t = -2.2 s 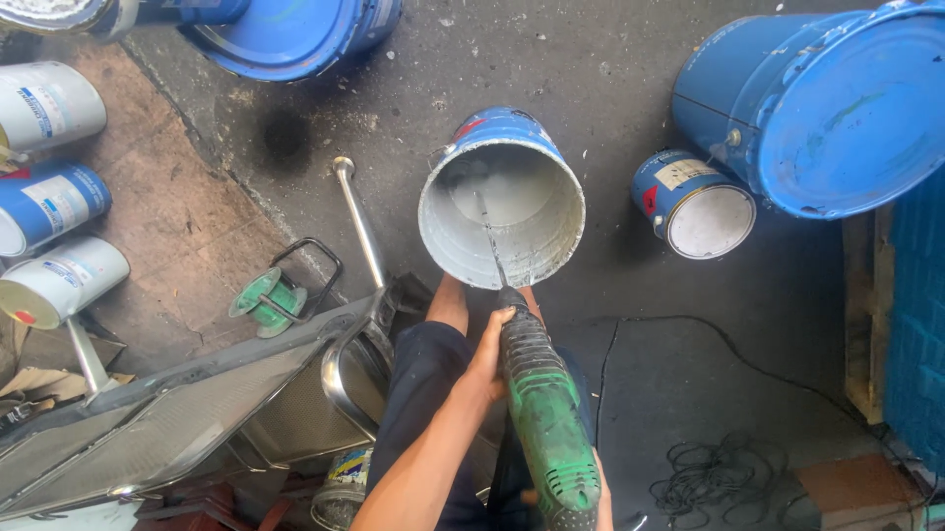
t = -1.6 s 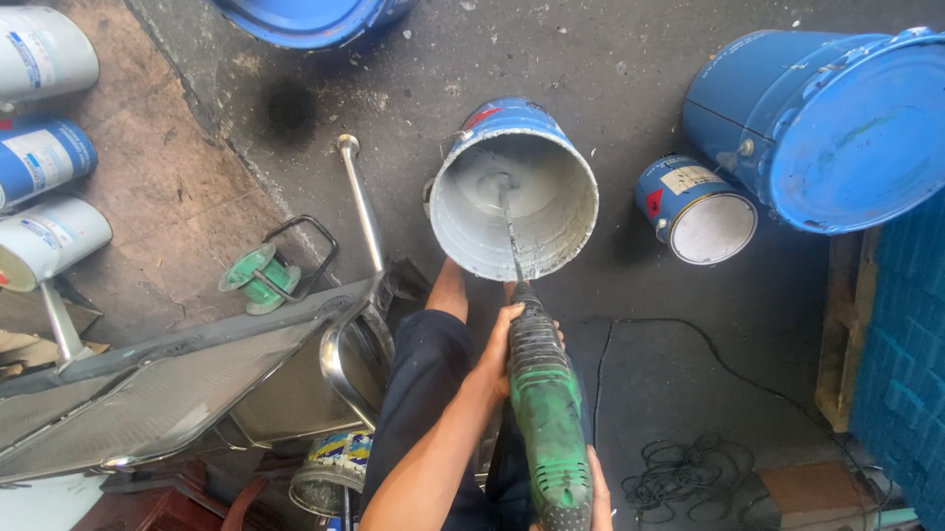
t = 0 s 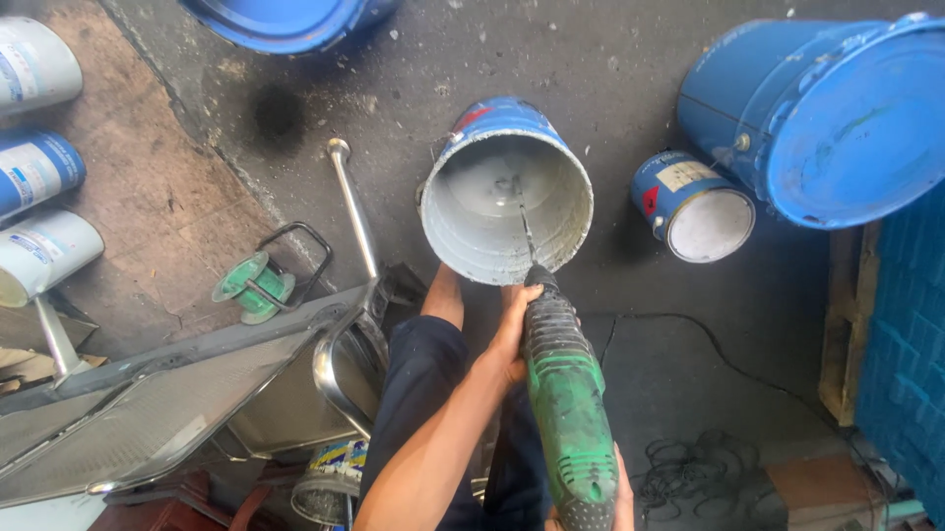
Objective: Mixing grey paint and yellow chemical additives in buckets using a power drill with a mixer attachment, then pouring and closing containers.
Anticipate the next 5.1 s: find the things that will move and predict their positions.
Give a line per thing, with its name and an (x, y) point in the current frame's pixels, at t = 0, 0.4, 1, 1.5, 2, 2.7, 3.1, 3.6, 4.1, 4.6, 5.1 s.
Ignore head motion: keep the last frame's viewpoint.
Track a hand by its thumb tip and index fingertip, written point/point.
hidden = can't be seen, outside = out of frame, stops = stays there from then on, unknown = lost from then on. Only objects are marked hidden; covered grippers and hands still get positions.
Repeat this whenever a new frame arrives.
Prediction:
green power drill with mixer attachment: (565, 391) (556, 377) (548, 358) (526, 357) (515, 365) (539, 388) (557, 403) (568, 398) (571, 393) (563, 385) (559, 384)
left hand: (538, 280)/(569, 304) (527, 270)/(565, 295) (514, 248)/(556, 272) (492, 245)/(536, 268) (480, 256)/(523, 277) (503, 284)/(539, 308) (527, 298)/(562, 323) (544, 293)/(578, 320) (550, 285)/(586, 314) (545, 280)/(583, 307) (540, 274)/(580, 300)

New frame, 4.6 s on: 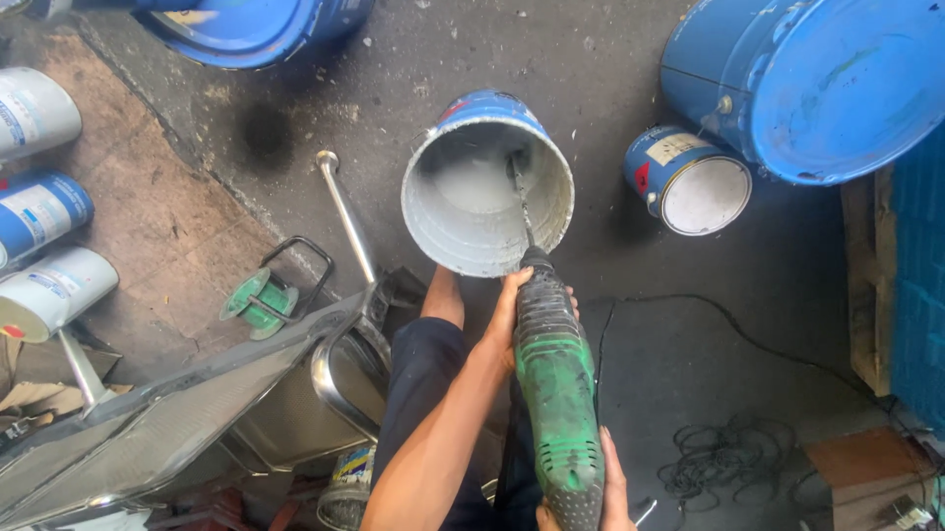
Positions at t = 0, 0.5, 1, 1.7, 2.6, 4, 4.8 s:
green power drill with mixer attachment: (554, 376) (550, 375) (528, 378) (512, 378) (527, 401) (540, 407) (543, 405)
left hand: (525, 270)/(567, 294) (519, 264)/(563, 287) (494, 270)/(538, 289) (475, 270)/(514, 285) (489, 295)/(527, 314) (506, 308)/(541, 326) (522, 302)/(560, 325)
right hand: (579, 490)/(610, 440) (590, 478)/(599, 435) (521, 504)/(585, 433) (520, 491)/(573, 429) (561, 482)/(571, 445) (587, 478)/(575, 453) (593, 463)/(560, 452)

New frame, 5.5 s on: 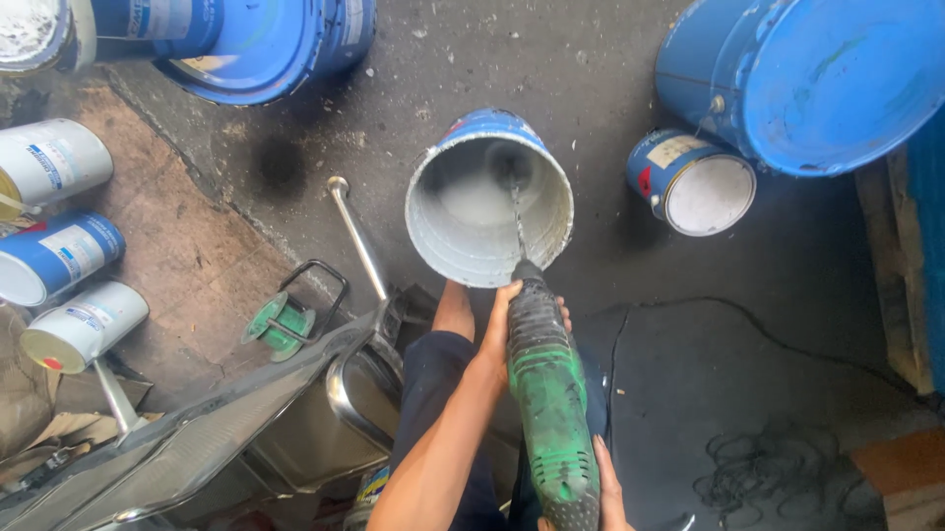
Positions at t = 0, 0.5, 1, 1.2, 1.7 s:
green power drill with mixer attachment: (545, 386) (528, 381) stops
left hand: (516, 280)/(559, 301) (494, 283)/(537, 301) stops
right hand: (550, 503)/(600, 442) (538, 494)/(585, 435) (537, 493)/(581, 434) (542, 486)/(580, 437) (534, 494)/(573, 441)

